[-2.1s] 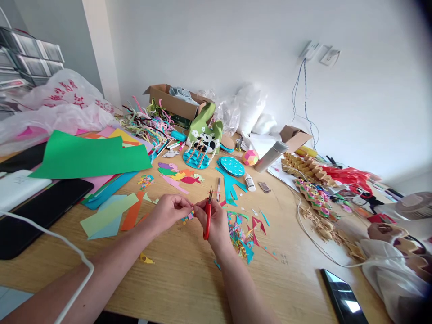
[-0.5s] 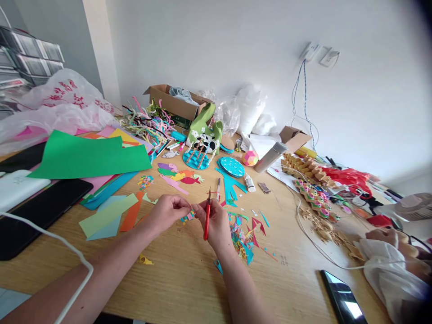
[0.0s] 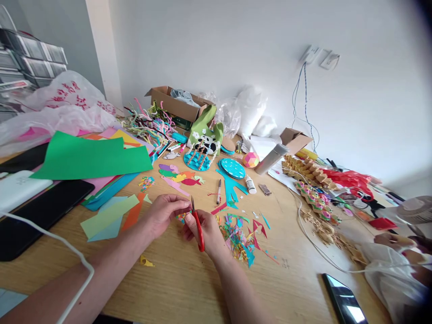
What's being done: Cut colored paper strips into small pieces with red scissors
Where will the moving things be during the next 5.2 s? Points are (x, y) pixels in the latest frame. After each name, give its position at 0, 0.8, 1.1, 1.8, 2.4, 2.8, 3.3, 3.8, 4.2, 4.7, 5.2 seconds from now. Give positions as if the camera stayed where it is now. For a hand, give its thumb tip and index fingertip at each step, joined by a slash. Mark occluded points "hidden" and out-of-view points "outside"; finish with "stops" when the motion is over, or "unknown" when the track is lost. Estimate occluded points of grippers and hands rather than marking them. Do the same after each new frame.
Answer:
red-handled scissors: (198, 224) (196, 223) (196, 224) (195, 224) (196, 223) (196, 223) (196, 224) (196, 224) (208, 217) stops
left hand: (191, 205)/(191, 204) (191, 205)/(189, 204) (191, 204)/(189, 204) (190, 203)/(188, 203) (191, 203)/(188, 204) (191, 203)/(188, 204) (191, 203)/(189, 204) (189, 202)/(188, 205) (196, 209)/(194, 213) (197, 213)/(195, 217) (195, 210)/(193, 214)
right hand: (183, 217)/(185, 226) (183, 215)/(186, 229) (183, 216)/(186, 229) (182, 216)/(185, 230) (182, 216)/(185, 230) (182, 216)/(185, 230) (181, 218)/(187, 231) (181, 219)/(189, 232) (193, 212)/(198, 210) stops

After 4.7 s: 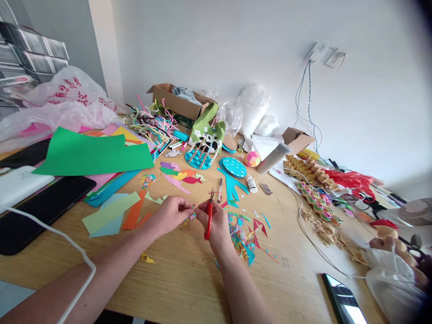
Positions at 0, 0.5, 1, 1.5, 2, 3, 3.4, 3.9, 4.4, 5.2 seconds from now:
red-handled scissors: (209, 215) (209, 215) (212, 215) (207, 216) (200, 222) (200, 223) stops
left hand: (198, 211)/(196, 215) (196, 208)/(194, 212) (196, 208)/(193, 212) (194, 209)/(193, 213) (192, 204)/(192, 205) (192, 203)/(191, 205) (192, 204)/(190, 205) (192, 204)/(191, 205) stops
right hand: (196, 211)/(201, 210) (194, 211)/(199, 211) (195, 209)/(201, 209) (190, 212)/(198, 211) (186, 213)/(187, 227) (185, 215)/(188, 230) (185, 216)/(188, 230) (184, 219)/(190, 232) (184, 220)/(194, 232) (187, 221)/(194, 235)

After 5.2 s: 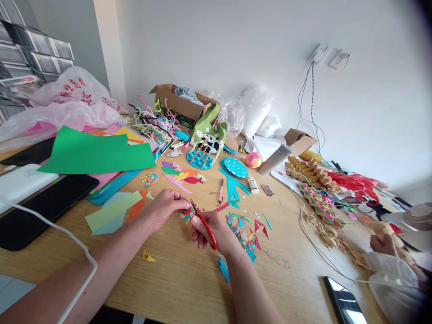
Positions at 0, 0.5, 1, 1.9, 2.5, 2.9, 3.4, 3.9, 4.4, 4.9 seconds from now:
red-handled scissors: (205, 224) (204, 224) (203, 225) (215, 214) (206, 217) (214, 214) (216, 213) (198, 224) stops
small pink paper strip: (191, 208) (191, 209) (191, 209) (188, 208) (189, 207) (194, 207) (196, 205) (188, 200) stops
left hand: (193, 206)/(193, 208) (193, 207)/(192, 208) (192, 206)/(193, 209) (182, 209)/(184, 211) (192, 207)/(188, 198) (195, 210)/(192, 202) (197, 206)/(196, 208) (189, 196)/(187, 195) (191, 201)/(190, 199) (192, 205)/(190, 205)
right hand: (188, 221)/(195, 234) (188, 223)/(196, 235) (186, 225)/(197, 235) (200, 204)/(206, 219) (187, 216)/(194, 213) (198, 208)/(204, 208) (199, 205)/(204, 211) (183, 216)/(186, 233) (182, 214)/(187, 231) (187, 211)/(187, 229)

